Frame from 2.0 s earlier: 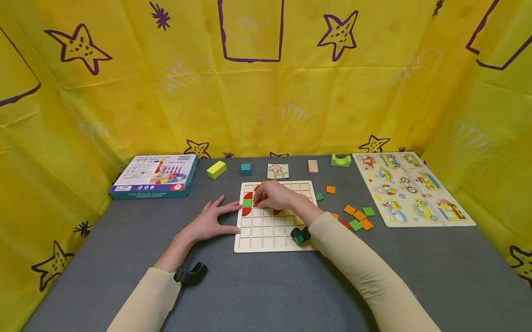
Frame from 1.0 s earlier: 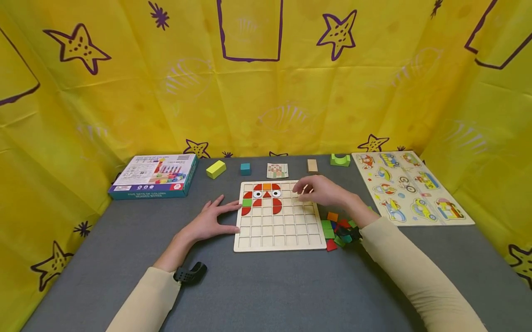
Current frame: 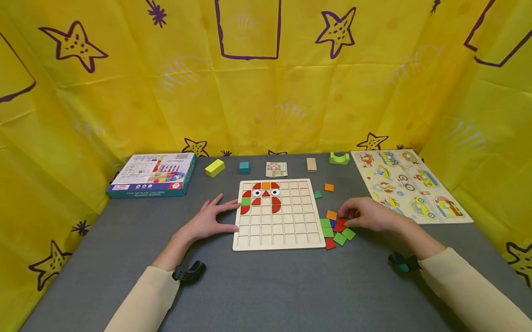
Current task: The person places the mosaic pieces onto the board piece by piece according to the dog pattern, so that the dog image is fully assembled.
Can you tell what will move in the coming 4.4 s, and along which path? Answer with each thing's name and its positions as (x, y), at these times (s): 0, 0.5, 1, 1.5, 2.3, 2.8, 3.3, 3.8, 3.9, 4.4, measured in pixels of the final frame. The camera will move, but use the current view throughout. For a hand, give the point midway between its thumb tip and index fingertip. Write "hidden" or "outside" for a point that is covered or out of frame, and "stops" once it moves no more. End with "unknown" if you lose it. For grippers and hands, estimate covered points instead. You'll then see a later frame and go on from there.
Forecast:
red quarter-circle tile: (341, 222) (340, 221) (315, 210) (281, 207) (255, 210) stops
right hand: (340, 223) (338, 222) (312, 213) (277, 209) (251, 208) (251, 211) (251, 211) (259, 203) (263, 201) (291, 190)

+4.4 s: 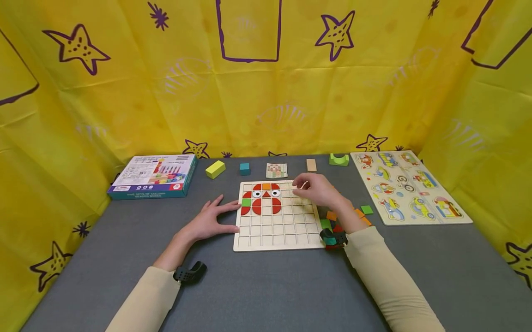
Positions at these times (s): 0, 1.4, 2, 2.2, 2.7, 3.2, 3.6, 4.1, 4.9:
orange square tile: hidden (326, 188) (291, 195) (283, 199) (267, 207) stops
right hand: (291, 191) (323, 186) (289, 195) (281, 199) (263, 205) (260, 211) (261, 210) (274, 207) (324, 221)

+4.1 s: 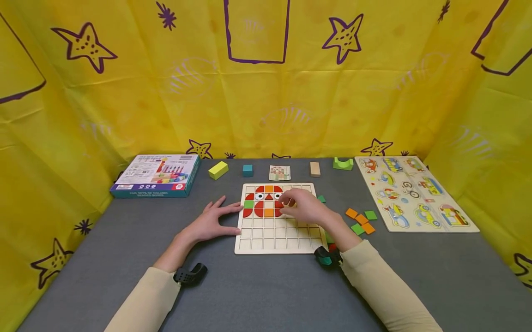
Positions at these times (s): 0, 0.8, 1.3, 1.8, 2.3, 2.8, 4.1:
green square tile: (328, 228) (328, 228) (328, 228) (328, 227) (323, 224) (293, 221) (268, 221)
right hand: (277, 210) (327, 225) (326, 233) (328, 231) (322, 224) (289, 221) (265, 223)

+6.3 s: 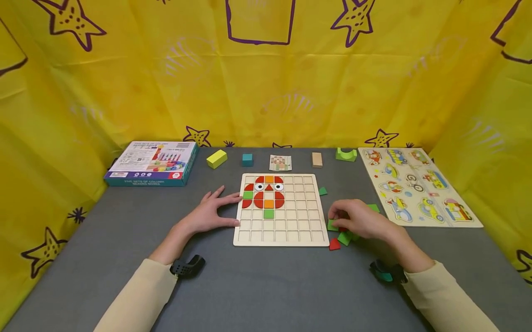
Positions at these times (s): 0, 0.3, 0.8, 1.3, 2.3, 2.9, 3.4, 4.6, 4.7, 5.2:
green square tile: (332, 225) (323, 220) (282, 222) (268, 224) stops
green square tile: (352, 235) (352, 235) (352, 235) (352, 235) (352, 235) (352, 235) (354, 235) (350, 229) (345, 231) (312, 228)
right hand: (329, 226) (319, 220) (278, 220) (262, 224) (305, 219) (347, 230) (349, 238) (347, 233) (344, 232) (309, 228)

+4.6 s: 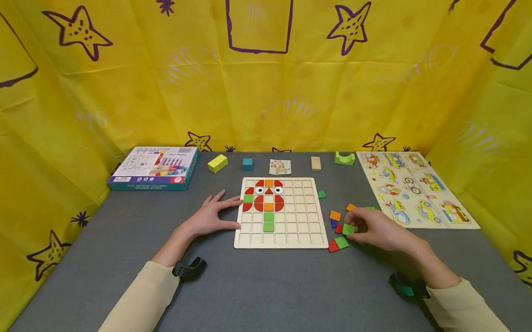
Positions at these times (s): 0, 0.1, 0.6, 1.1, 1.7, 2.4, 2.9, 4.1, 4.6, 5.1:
green square tile: (348, 230) (344, 232) (311, 230) (273, 234) (268, 238) stops
orange square tile: (335, 216) (335, 216) (335, 216) (335, 216) (335, 216) (335, 216) hidden (319, 215) (291, 215) (280, 216)
right hand: (345, 234) (342, 233) (308, 229) (270, 233) (264, 239) (286, 226) (324, 213) (315, 213) (286, 214) (276, 215)

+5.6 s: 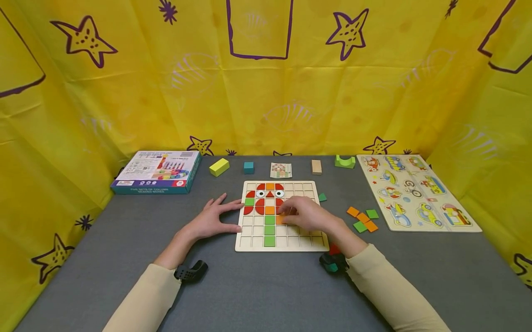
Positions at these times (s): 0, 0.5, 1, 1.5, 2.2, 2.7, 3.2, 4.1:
orange square tile: (353, 212) (353, 212) (353, 212) (353, 212) (347, 211) (318, 211) (288, 219) (281, 229)
right hand: (278, 220) (307, 213) (340, 208) (348, 211) (345, 211) (316, 209) (284, 219) (276, 231)

